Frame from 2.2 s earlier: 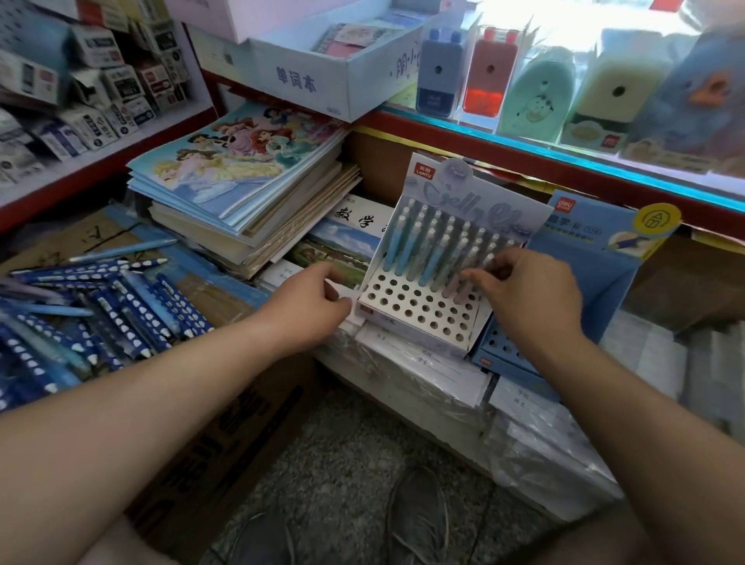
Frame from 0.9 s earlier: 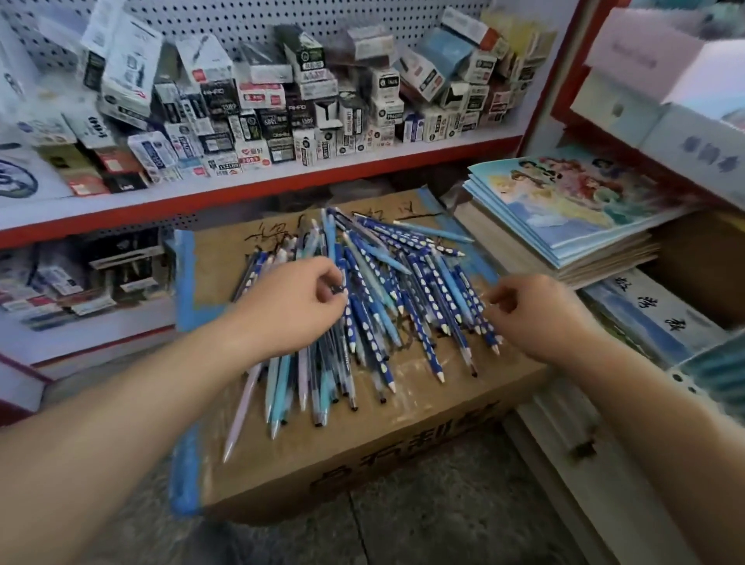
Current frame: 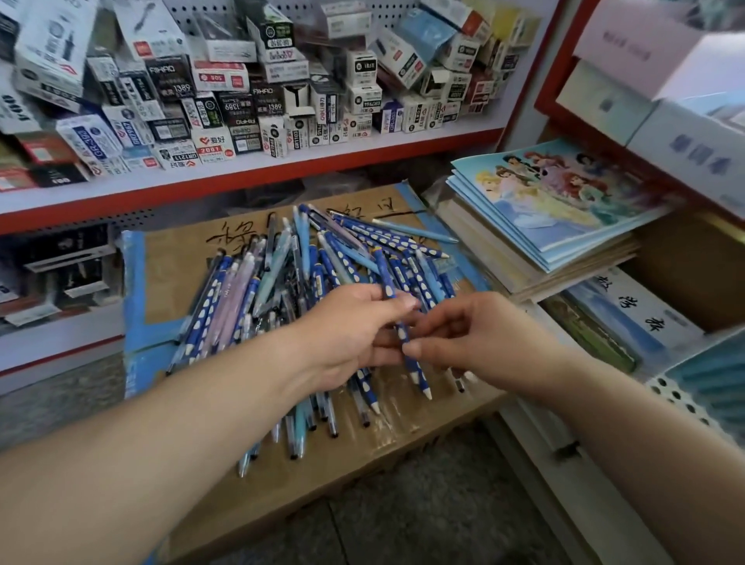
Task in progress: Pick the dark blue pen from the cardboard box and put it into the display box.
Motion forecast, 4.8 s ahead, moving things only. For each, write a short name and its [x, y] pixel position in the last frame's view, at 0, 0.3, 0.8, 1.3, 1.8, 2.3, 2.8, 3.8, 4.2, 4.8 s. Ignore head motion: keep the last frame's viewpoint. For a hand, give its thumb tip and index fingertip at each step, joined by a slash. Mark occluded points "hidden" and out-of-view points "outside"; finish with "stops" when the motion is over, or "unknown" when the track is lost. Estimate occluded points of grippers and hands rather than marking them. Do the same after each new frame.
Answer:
bunch of dark blue spotted pens: hidden hidden [393, 322] [379, 328] [379, 330] [383, 325] [363, 318] [353, 314] [353, 319] [357, 325]
dark blue spotted pen: [396, 312] [383, 327] hidden hidden hidden hidden hidden hidden hidden hidden
left hand: [413, 302]/[417, 308] [403, 320]/[404, 322] [410, 318]/[413, 314] [394, 327]/[397, 318] [392, 327]/[396, 318] [399, 320]/[402, 308] [376, 317]/[378, 309] [372, 312]/[377, 304] [378, 314]/[378, 308] [375, 330]/[372, 310]
right hand: [403, 347]/[417, 346] [457, 351]/[476, 341] [428, 310]/[444, 328] [429, 327]/[453, 322] [430, 321]/[450, 322] [410, 317]/[424, 315] [400, 310]/[426, 312] [386, 305]/[403, 299] [366, 316]/[381, 330] [408, 319]/[433, 312]

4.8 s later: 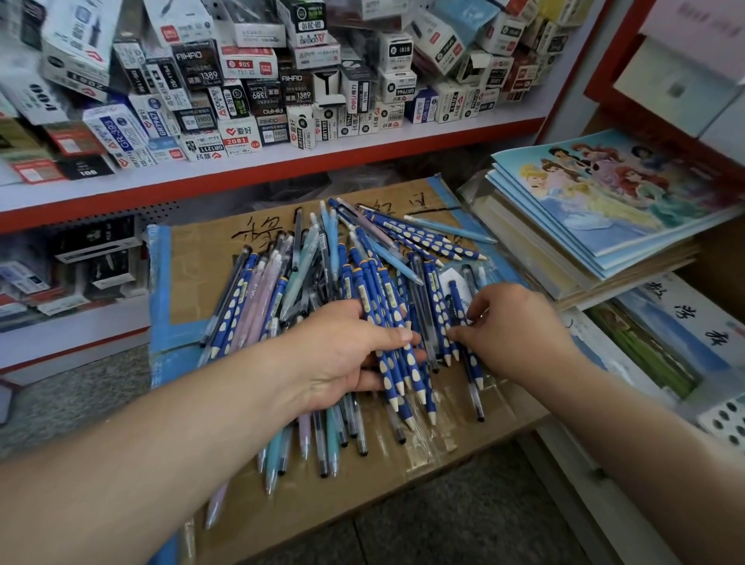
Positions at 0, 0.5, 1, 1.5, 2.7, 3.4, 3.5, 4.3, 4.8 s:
bunch of dark blue spotted pens: [391, 333] [397, 337] [387, 330] [384, 332] [384, 329] [383, 331] [382, 331] [422, 358] outside
dark blue spotted pen: hidden hidden hidden hidden hidden [449, 306] [448, 306] [473, 337] outside
left hand: [412, 340]/[407, 317] [421, 348]/[424, 324] [411, 340]/[417, 319] [407, 344]/[414, 323] [407, 337]/[418, 320] [405, 343]/[410, 322] [404, 343]/[408, 323] [444, 376]/[455, 347] outside
right hand: [444, 327]/[471, 320] [415, 327]/[427, 325] [437, 313]/[438, 318] [430, 326]/[461, 338] [407, 331]/[416, 322] [443, 313]/[456, 305] [440, 317]/[458, 304] [465, 353]/[468, 350] outside

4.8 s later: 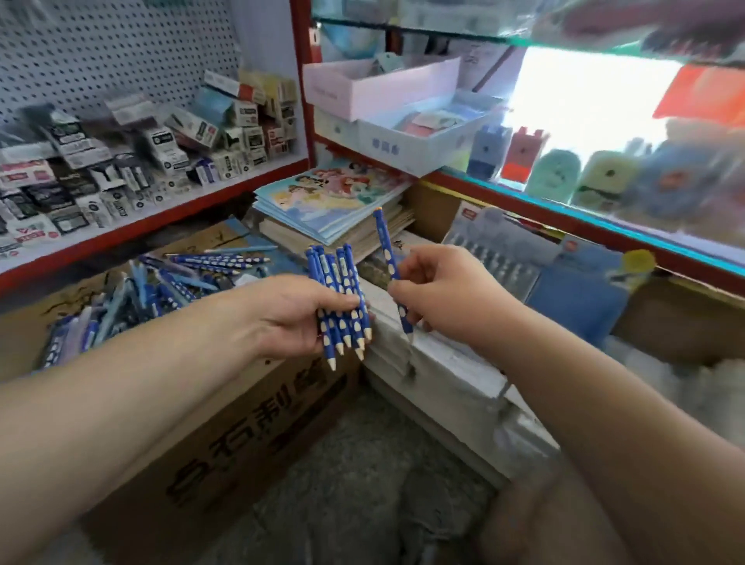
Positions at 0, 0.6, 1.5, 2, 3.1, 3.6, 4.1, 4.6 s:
bunch of dark blue spotted pens: [339, 303] [545, 331] [512, 340] [492, 346] [502, 344] [513, 349] [500, 346] [501, 347]
dark blue spotted pen: [393, 274] [680, 323] [567, 283] [556, 287] [546, 292] stops
dark blue spotted pen: hidden hidden hidden hidden hidden [558, 326] [570, 286] [561, 288]
left hand: [354, 309]/[366, 308] [562, 344]/[569, 337] [524, 350]/[527, 338] [503, 358]/[504, 347] [514, 354]/[516, 341] [533, 363]/[533, 350] [520, 358]/[518, 345] [519, 357]/[517, 344]
right hand: [391, 284]/[393, 283] [666, 329]/[668, 334] [566, 286]/[562, 283] [556, 287]/[554, 293] [548, 301]/[548, 311] [561, 298]/[562, 303] [579, 272]/[575, 274] [568, 274]/[567, 284]

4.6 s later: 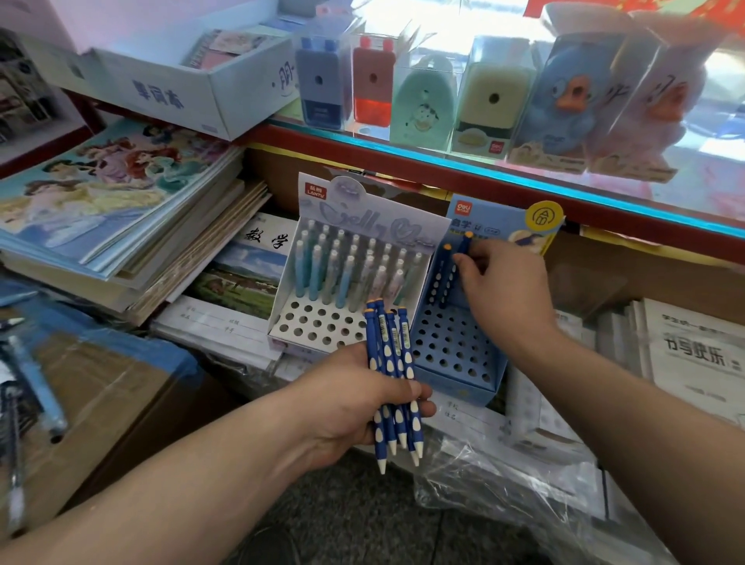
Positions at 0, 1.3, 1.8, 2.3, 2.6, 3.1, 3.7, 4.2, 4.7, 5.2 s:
bunch of dark blue spotted pens: [393, 382] [393, 384] [400, 382] [410, 383] [414, 381] [409, 381] [435, 391] [422, 388] stops
dark blue spotted pen: hidden hidden hidden [474, 315] [485, 270] [470, 280] stops
dark blue spotted pen: hidden hidden hidden hidden hidden hidden hidden [507, 276] [490, 282] [485, 285]
left hand: [418, 394]/[414, 368] [421, 398]/[415, 370] [427, 396]/[423, 368] [436, 395]/[434, 370] [431, 393]/[435, 366] [423, 393]/[430, 365] [450, 402]/[467, 375] [445, 401]/[450, 377] stops
right hand: [461, 248]/[462, 259] [450, 261]/[465, 284] [440, 277]/[469, 301] [478, 276]/[479, 284] [488, 254]/[491, 257] [470, 269]/[477, 280] [436, 320]/[441, 329] [518, 245]/[521, 240] [492, 254]/[500, 258] [487, 256]/[497, 266]

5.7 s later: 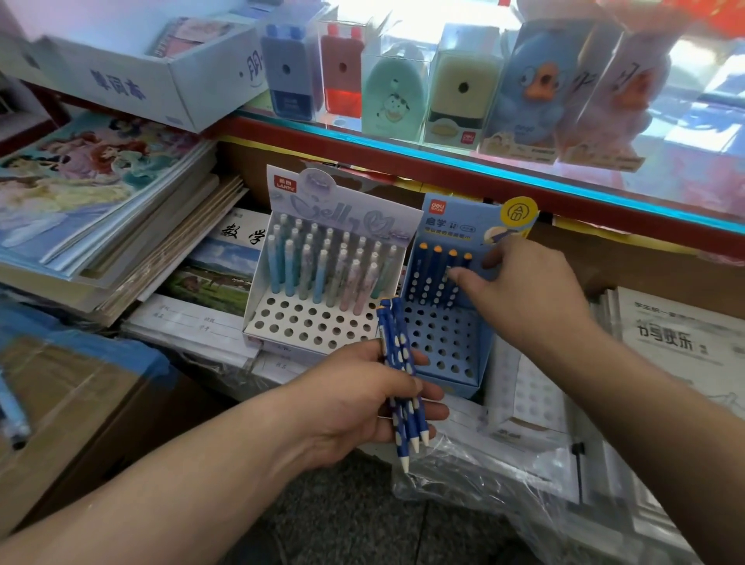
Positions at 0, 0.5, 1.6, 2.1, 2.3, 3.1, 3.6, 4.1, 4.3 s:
dark blue spotted pen: hidden [486, 307] [486, 277] [482, 274] [479, 274] [477, 284] [498, 278] stops
dark blue spotted pen: hidden hidden hidden hidden hidden hidden [456, 362] [500, 276] [499, 276]
left hand: [415, 393]/[425, 367] [427, 390]/[435, 367] [426, 388]/[434, 362] [425, 392]/[433, 364] [423, 392]/[431, 365] [425, 393]/[433, 366] [454, 395]/[460, 370] [444, 394]/[450, 370] [442, 397]/[446, 372]
right hand: [450, 267]/[482, 274] [494, 252]/[489, 261] [489, 254]/[493, 252] [474, 249]/[485, 257] [477, 236]/[487, 249] [478, 255]/[495, 265] [457, 297]/[459, 290] [518, 249]/[515, 236] [513, 251]/[509, 240]

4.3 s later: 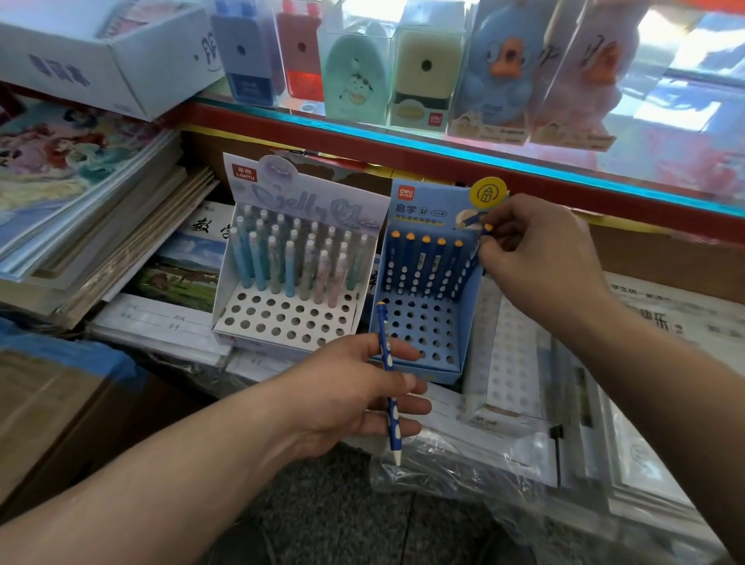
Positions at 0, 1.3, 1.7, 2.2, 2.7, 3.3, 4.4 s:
dark blue spotted pen: [389, 382] [386, 386] [391, 388] [411, 255] [399, 266] [387, 278] hidden
left hand: [414, 388]/[419, 362] [411, 390]/[416, 363] [416, 394]/[423, 370] [370, 341]/[356, 330] [344, 342]/[328, 326] [283, 390]/[268, 359] outside
right hand: [485, 236]/[481, 225] [469, 245]/[488, 249] [377, 307]/[384, 313] [417, 227]/[417, 208] [402, 237]/[398, 224] [389, 253]/[386, 239] outside

